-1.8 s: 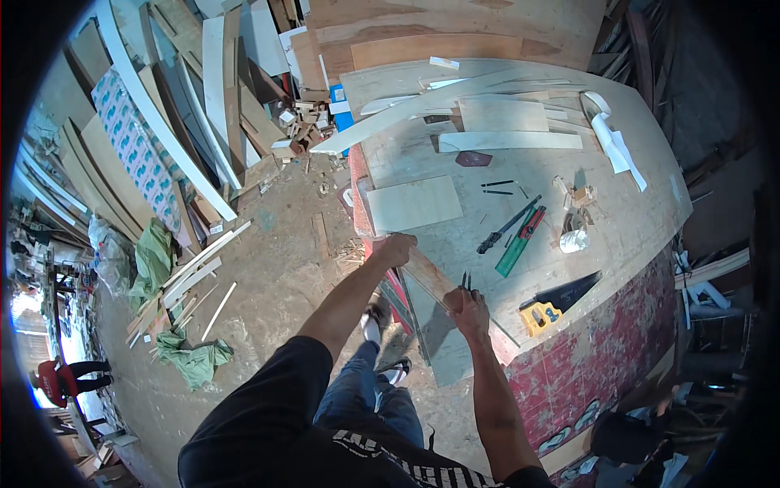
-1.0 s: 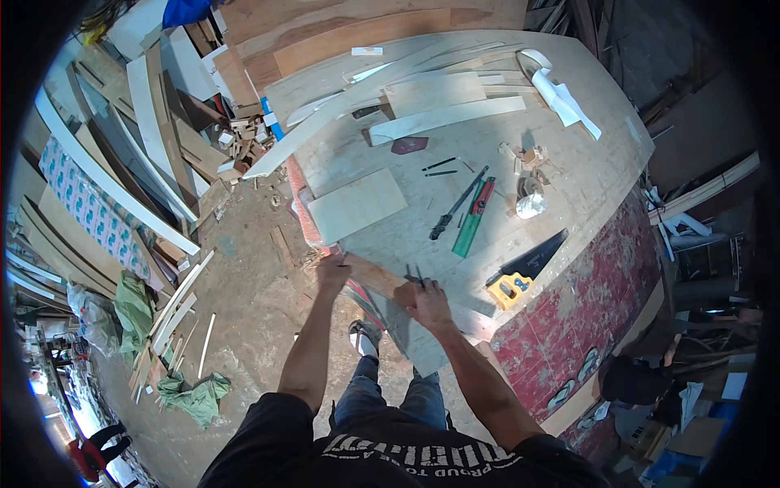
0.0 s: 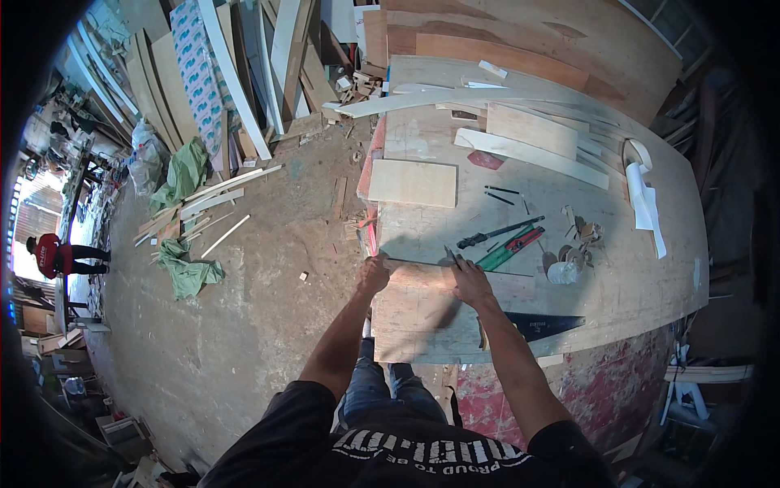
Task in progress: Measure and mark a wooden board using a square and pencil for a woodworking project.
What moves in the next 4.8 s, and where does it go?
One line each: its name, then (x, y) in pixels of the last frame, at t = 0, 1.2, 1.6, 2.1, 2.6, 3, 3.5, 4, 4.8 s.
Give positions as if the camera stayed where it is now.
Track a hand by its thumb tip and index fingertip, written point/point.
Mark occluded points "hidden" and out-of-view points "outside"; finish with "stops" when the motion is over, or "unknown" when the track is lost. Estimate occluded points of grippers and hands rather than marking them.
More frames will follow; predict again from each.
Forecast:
grey pencil: (452, 257) (499, 248) (492, 251) (483, 266) stops
flat green case: (495, 257) (491, 256) (483, 255) (479, 246) stops
red utility knife: (525, 239) (525, 239) (511, 223) stops
left hand: (386, 267)/(380, 251) (392, 287)/(390, 256) (390, 287)/(387, 259) (391, 289)/(390, 261) (391, 288)/(390, 260) (396, 286)/(396, 258) (395, 278)/(387, 276) (388, 276)/(383, 259) (391, 284)/(394, 261)
right hand: (455, 291)/(454, 265) (489, 262)/(498, 248) (488, 268)/(491, 248) (482, 296)/(482, 268) (482, 298)/(481, 273) stops

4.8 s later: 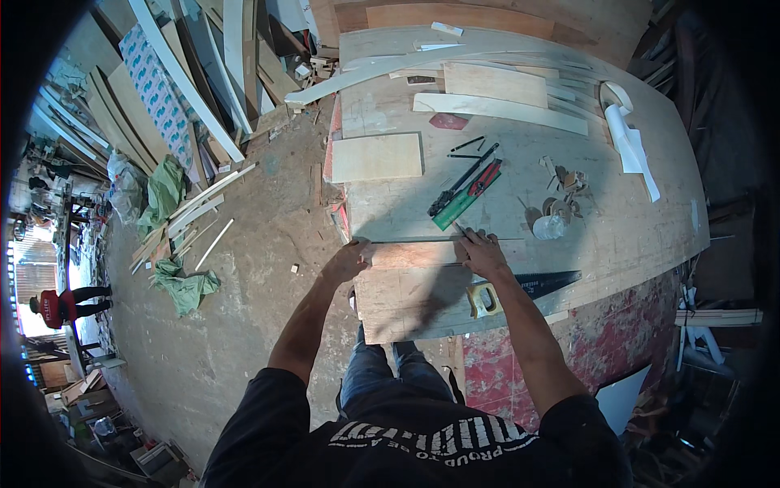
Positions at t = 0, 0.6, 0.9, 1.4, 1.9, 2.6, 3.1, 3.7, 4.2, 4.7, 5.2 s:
long reddish wooden board: (436, 254) (437, 252) (439, 254) (439, 254) (447, 250) (451, 249) (452, 252) (452, 251) stops
grey pencil: (462, 231) (459, 230) (461, 231) (460, 230) (460, 230) (512, 252) (470, 271) (416, 272) (449, 274) hidden hidden
left hand: (369, 265)/(368, 241) (367, 266)/(369, 245) (367, 266)/(370, 242) (369, 263)/(392, 245) (386, 258)/(400, 246) (383, 264)/(417, 252) (386, 268)/(421, 252) stops
right hand: (466, 264)/(463, 242) (466, 265)/(463, 242) (467, 265)/(463, 240) (467, 264)/(463, 240) (463, 264)/(461, 241) (503, 267)/(509, 253) (470, 274)/(472, 271) (407, 284)/(411, 278) (449, 274)/(449, 275) (355, 288)/(356, 280) (379, 276)/(378, 272)

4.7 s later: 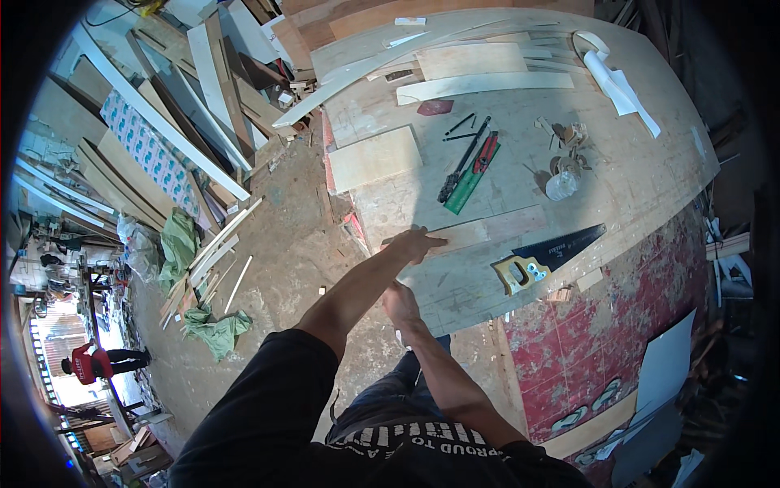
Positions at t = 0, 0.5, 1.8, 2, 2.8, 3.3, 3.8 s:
short pale wooden board: hidden hidden hidden (446, 257) (442, 279) (445, 292) (466, 304)
grey pencil: hidden hidden (560, 299) (582, 323) (555, 272) (541, 279) (488, 263)
left hand: (410, 259)/(448, 244) (412, 261)/(447, 243) (425, 251)/(436, 235) (423, 247)/(431, 220) (433, 295)/(429, 275) (434, 326)/(419, 305) (456, 345)/(437, 327)
right hand: (384, 293)/(384, 284) (405, 275)/(403, 270) (574, 304)/(575, 303) (586, 324)/(586, 323) (563, 293)/(556, 282) (540, 299)/(535, 290) (487, 276)/(482, 276)

